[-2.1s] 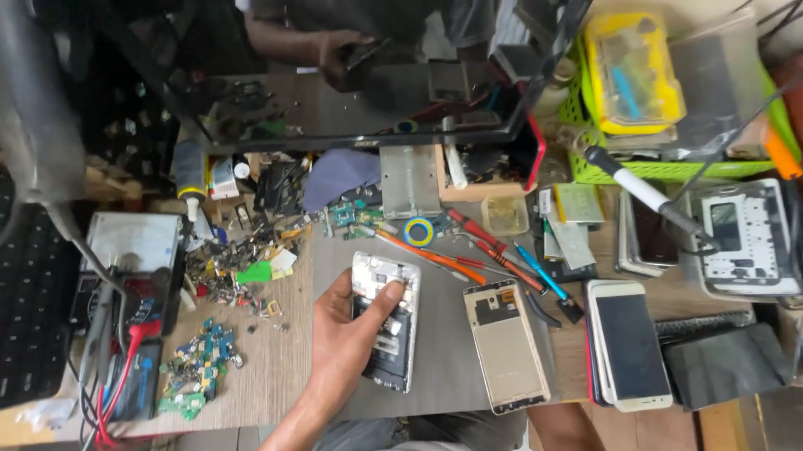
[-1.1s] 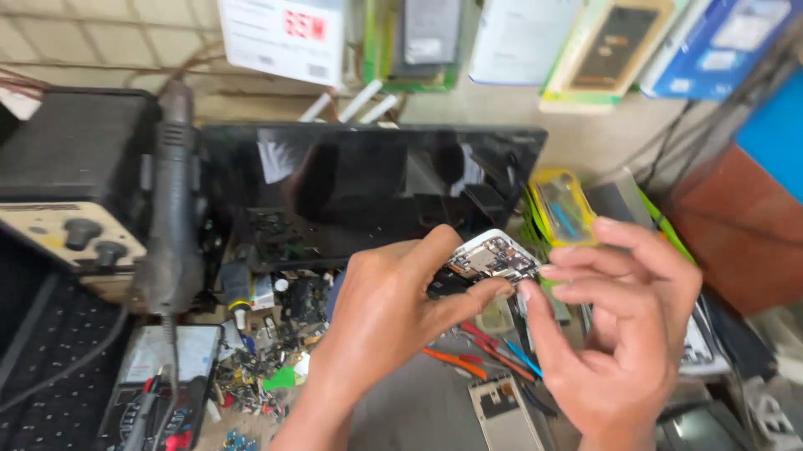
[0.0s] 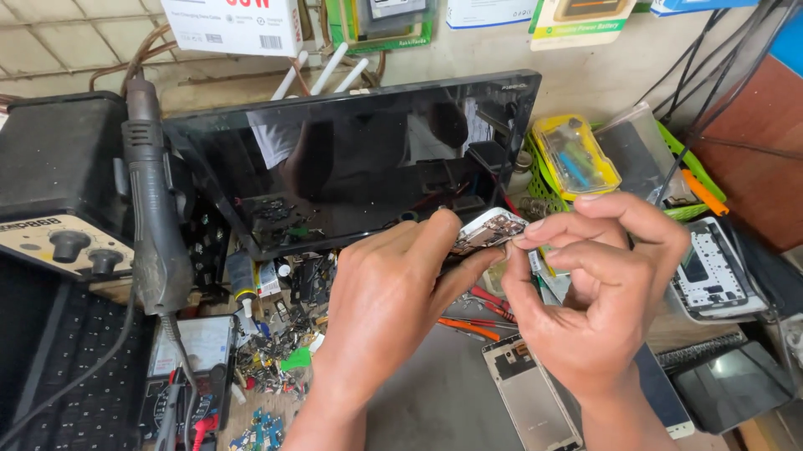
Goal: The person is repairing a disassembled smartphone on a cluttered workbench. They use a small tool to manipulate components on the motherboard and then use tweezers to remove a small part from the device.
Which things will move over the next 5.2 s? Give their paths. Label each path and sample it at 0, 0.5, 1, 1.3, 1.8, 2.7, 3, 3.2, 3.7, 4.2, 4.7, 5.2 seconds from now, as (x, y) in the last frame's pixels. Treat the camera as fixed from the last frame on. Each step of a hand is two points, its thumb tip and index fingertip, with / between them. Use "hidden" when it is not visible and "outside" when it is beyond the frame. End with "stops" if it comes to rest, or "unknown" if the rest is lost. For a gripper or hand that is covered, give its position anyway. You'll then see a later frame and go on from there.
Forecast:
white opened smartphone with exposed motherboard: (483, 236) (487, 239) (505, 243) (504, 242) (507, 249) (481, 237) (484, 236) (486, 235) (489, 238) (481, 238) stops
left hand: (492, 251)/(432, 264) (495, 254)/(442, 269) (506, 260)/(456, 280) (510, 260)/(458, 281) (514, 263)/(457, 283) (490, 256)/(426, 273) (492, 256)/(438, 270) (494, 256)/(440, 269) (495, 262)/(440, 270) (488, 263)/(433, 268) (489, 264)/(437, 268) (489, 265)/(431, 270)
right hand: (528, 241)/(563, 260) (529, 243)/(556, 252) (546, 245)/(570, 250) (553, 244)/(563, 250) (549, 249)/(567, 251) (525, 252)/(523, 249) (525, 246)/(523, 247) (527, 246)/(526, 246) (527, 259)/(534, 255) (525, 258)/(521, 257) (522, 259)/(518, 254) (519, 262)/(526, 255)

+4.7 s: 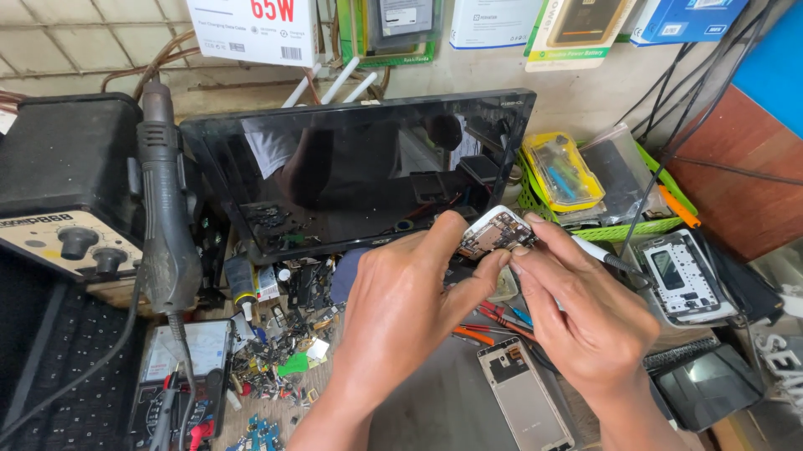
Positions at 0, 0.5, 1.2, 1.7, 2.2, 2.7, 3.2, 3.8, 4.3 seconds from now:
white opened smartphone with exposed motherboard: (489, 237) (486, 237) (489, 238) (492, 238) (490, 237) (497, 260) (504, 256) (516, 259) (517, 259)
left hand: (494, 261)/(446, 264) (493, 263)/(440, 266) (494, 263)/(446, 264) (498, 262)/(445, 265) (498, 263)/(444, 265) (515, 281)/(482, 259) (526, 285)/(497, 280) (519, 272)/(473, 281) (509, 269)/(475, 282)
right hand: (524, 257)/(521, 251) (521, 260)/(529, 252) (525, 255)/(520, 252) (526, 259)/(528, 253) (534, 261)/(525, 258) (536, 286)/(574, 280) (534, 276)/(584, 269) (546, 261)/(603, 307) (541, 257)/(591, 302)

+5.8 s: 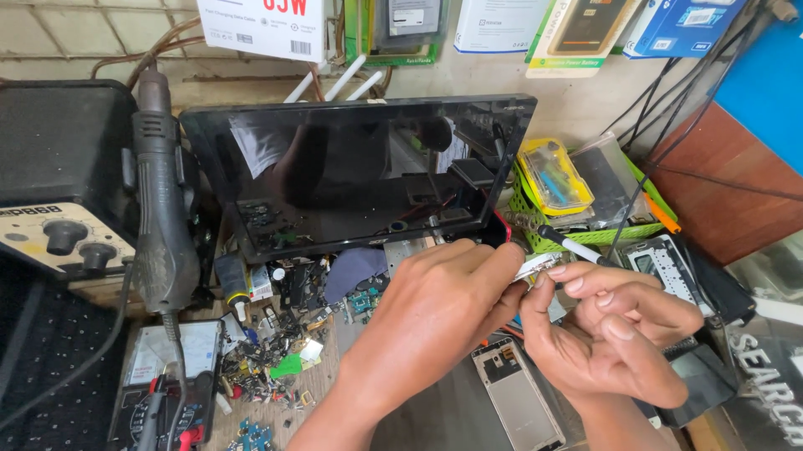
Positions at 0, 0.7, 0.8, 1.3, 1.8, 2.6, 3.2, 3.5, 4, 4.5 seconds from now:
white opened smartphone with exposed motherboard: (532, 266) (528, 266) (527, 266) (529, 268) (532, 265) (545, 256) (546, 255) (554, 259) (555, 261) (539, 251)
left hand: (512, 281)/(488, 290) (492, 293)/(481, 295) (494, 292)/(480, 293) (491, 297)/(483, 294) (531, 287)/(500, 282) (500, 268)/(550, 233) (516, 254)/(543, 231) (528, 260)/(546, 234) (518, 267)/(547, 238) (517, 274)/(542, 233)
right hand: (559, 268)/(618, 331) (548, 268)/(608, 327) (549, 269)/(609, 326) (554, 268)/(607, 314) (565, 287)/(611, 286) (561, 265)/(557, 254) (558, 278)/(569, 283) (562, 277)/(577, 293) (567, 258)/(587, 284) (565, 253)/(564, 256)

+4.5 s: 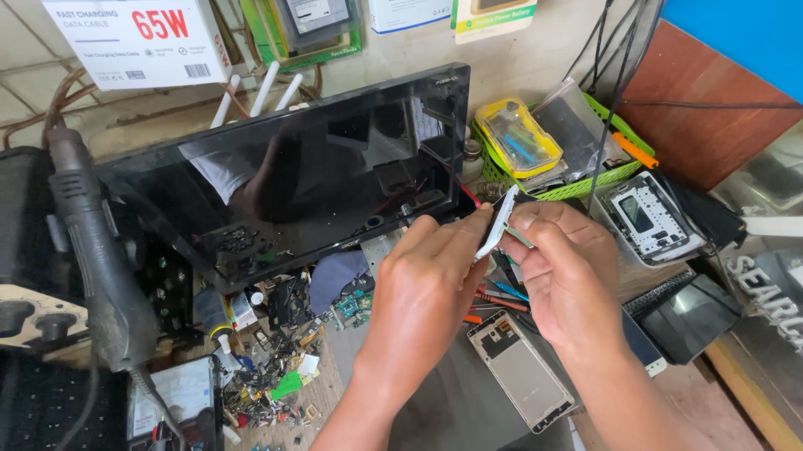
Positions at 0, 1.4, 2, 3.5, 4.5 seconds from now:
white opened smartphone with exposed motherboard: (494, 225) (505, 239) (457, 258) (423, 336) (432, 336)
left hand: (476, 255)/(489, 208) (481, 263)/(496, 223) (472, 274)/(452, 287) (468, 309)/(439, 325) (467, 307)/(450, 322)
right hand: (523, 221)/(521, 225) (526, 252)/(525, 246) (497, 247)/(506, 238) (481, 272)/(493, 287) (492, 279)/(493, 283)

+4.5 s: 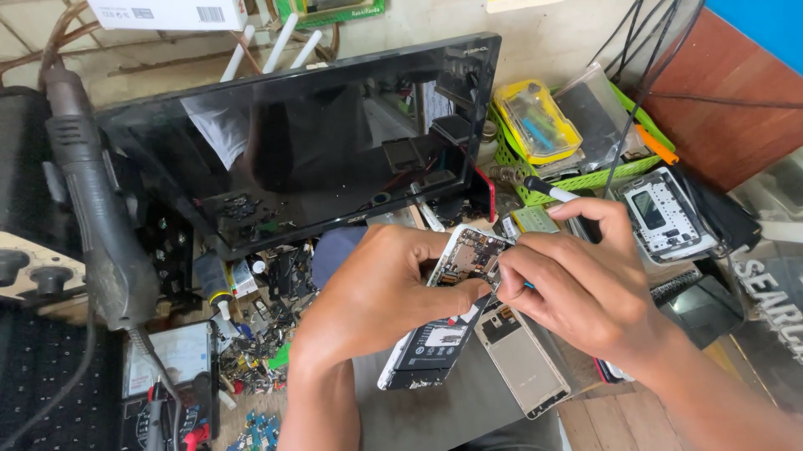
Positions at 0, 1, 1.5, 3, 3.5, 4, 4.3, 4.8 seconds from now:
white opened smartphone with exposed motherboard: (444, 313) (444, 313) (443, 315) (499, 282) (480, 291) (466, 291) stops
left hand: (482, 286)/(464, 300) (483, 288)/(461, 301) (479, 285)/(459, 301) (505, 315)/(508, 302) (500, 316)/(497, 305) (479, 310)/(480, 307) (481, 314)/(477, 308) (481, 319)/(477, 315)
right hand: (512, 260)/(512, 263) (513, 266)/(516, 261) (509, 271)/(509, 271) (474, 321)/(449, 325) (456, 336)/(441, 346) (454, 328)/(448, 344) (448, 331)/(451, 343) (450, 333)/(454, 353)

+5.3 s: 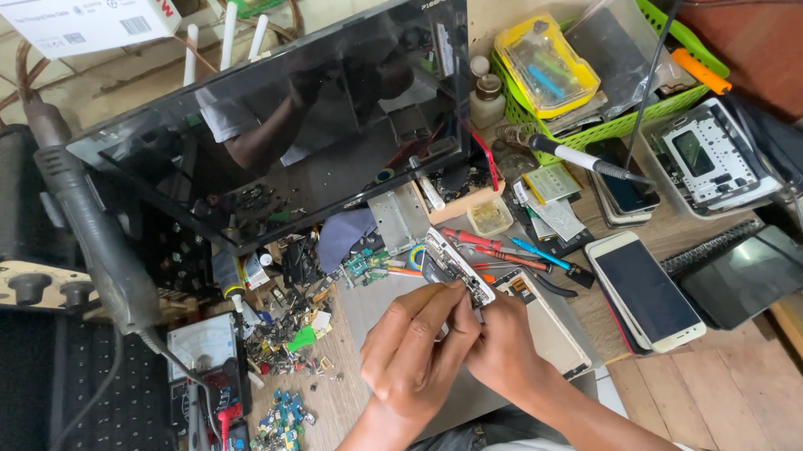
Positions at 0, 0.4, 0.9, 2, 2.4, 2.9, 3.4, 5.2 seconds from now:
white opened smartphone with exposed motherboard: (457, 269) (453, 273) (457, 270) (456, 272) (457, 269) (465, 276) (466, 296) hidden
left hand: (462, 296)/(456, 288) (452, 294)/(453, 291) (453, 289)/(457, 290) (465, 292)/(458, 275) (465, 295)/(468, 280) (478, 301)/(475, 286) (488, 312)/(480, 286) outside
right hand: (455, 306)/(471, 325) (453, 310)/(472, 324) (453, 323)/(468, 325) (463, 322)/(486, 328) (471, 325)/(488, 327) (464, 338)/(490, 342) (454, 346)/(500, 348) unknown

